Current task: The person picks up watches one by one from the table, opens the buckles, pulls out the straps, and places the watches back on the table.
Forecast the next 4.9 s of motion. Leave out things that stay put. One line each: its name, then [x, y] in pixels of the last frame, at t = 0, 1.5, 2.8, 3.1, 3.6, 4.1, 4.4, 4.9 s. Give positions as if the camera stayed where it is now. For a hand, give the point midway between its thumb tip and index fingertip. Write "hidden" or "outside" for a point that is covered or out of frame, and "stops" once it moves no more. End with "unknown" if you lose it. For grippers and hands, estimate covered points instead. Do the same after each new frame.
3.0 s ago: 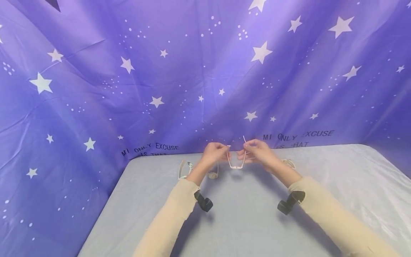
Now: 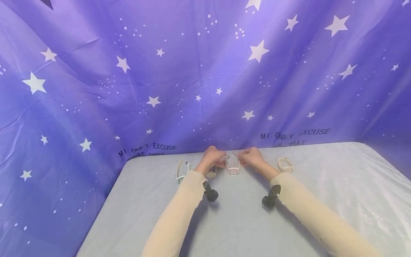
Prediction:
cream watch with a round dark face: [285, 166] [285, 166] [285, 166] [286, 166] [286, 166] [285, 166] [284, 165] [276, 157]
left hand: [225, 157] [259, 137] [283, 165] [285, 167] [285, 166] [285, 166] [284, 165] [278, 159]
right hand: [242, 157] [276, 131] [295, 163] [294, 164] [294, 164] [294, 165] [292, 163] [285, 157]

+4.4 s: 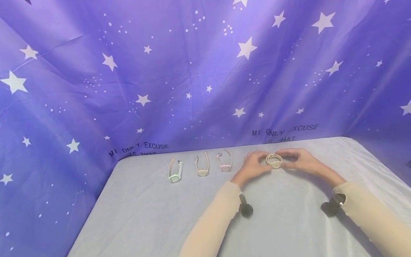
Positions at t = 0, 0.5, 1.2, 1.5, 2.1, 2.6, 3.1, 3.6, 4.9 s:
cream watch with a round dark face: [274, 161] [267, 154] [241, 142] [231, 143] [222, 144] [222, 147] [222, 149] [221, 150] [221, 155]
left hand: [275, 161] [269, 155] [242, 144] [232, 143] [222, 143] [222, 147] [222, 149] [220, 150] [224, 154]
right hand: [283, 159] [276, 153] [251, 142] [240, 141] [232, 142] [230, 145] [231, 146] [229, 147] [228, 150]

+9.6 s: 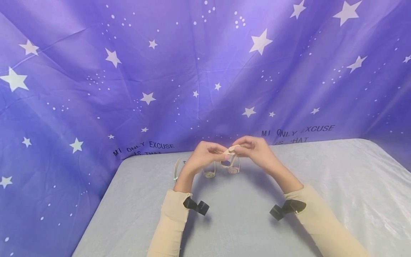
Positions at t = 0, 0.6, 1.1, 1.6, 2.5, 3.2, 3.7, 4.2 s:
cream watch with a round dark face: [228, 158] [229, 158] [229, 160] [228, 157] [229, 154] [234, 151] stops
left hand: [232, 156] [233, 156] [236, 154] [236, 152] [235, 150] stops
right hand: [237, 148] [239, 144] [237, 143] [240, 141] stops

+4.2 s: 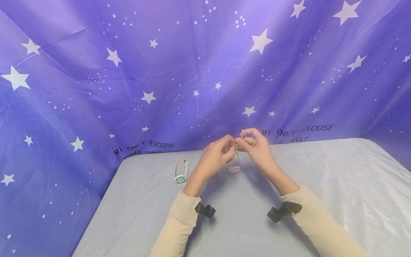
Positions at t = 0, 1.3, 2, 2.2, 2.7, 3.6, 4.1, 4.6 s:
cream watch with a round dark face: [236, 148] [230, 154] [229, 153] [229, 153] [230, 152] [232, 151] [232, 151] [235, 155]
right hand: [242, 139] [243, 136] [240, 137] [235, 142] [235, 145] stops

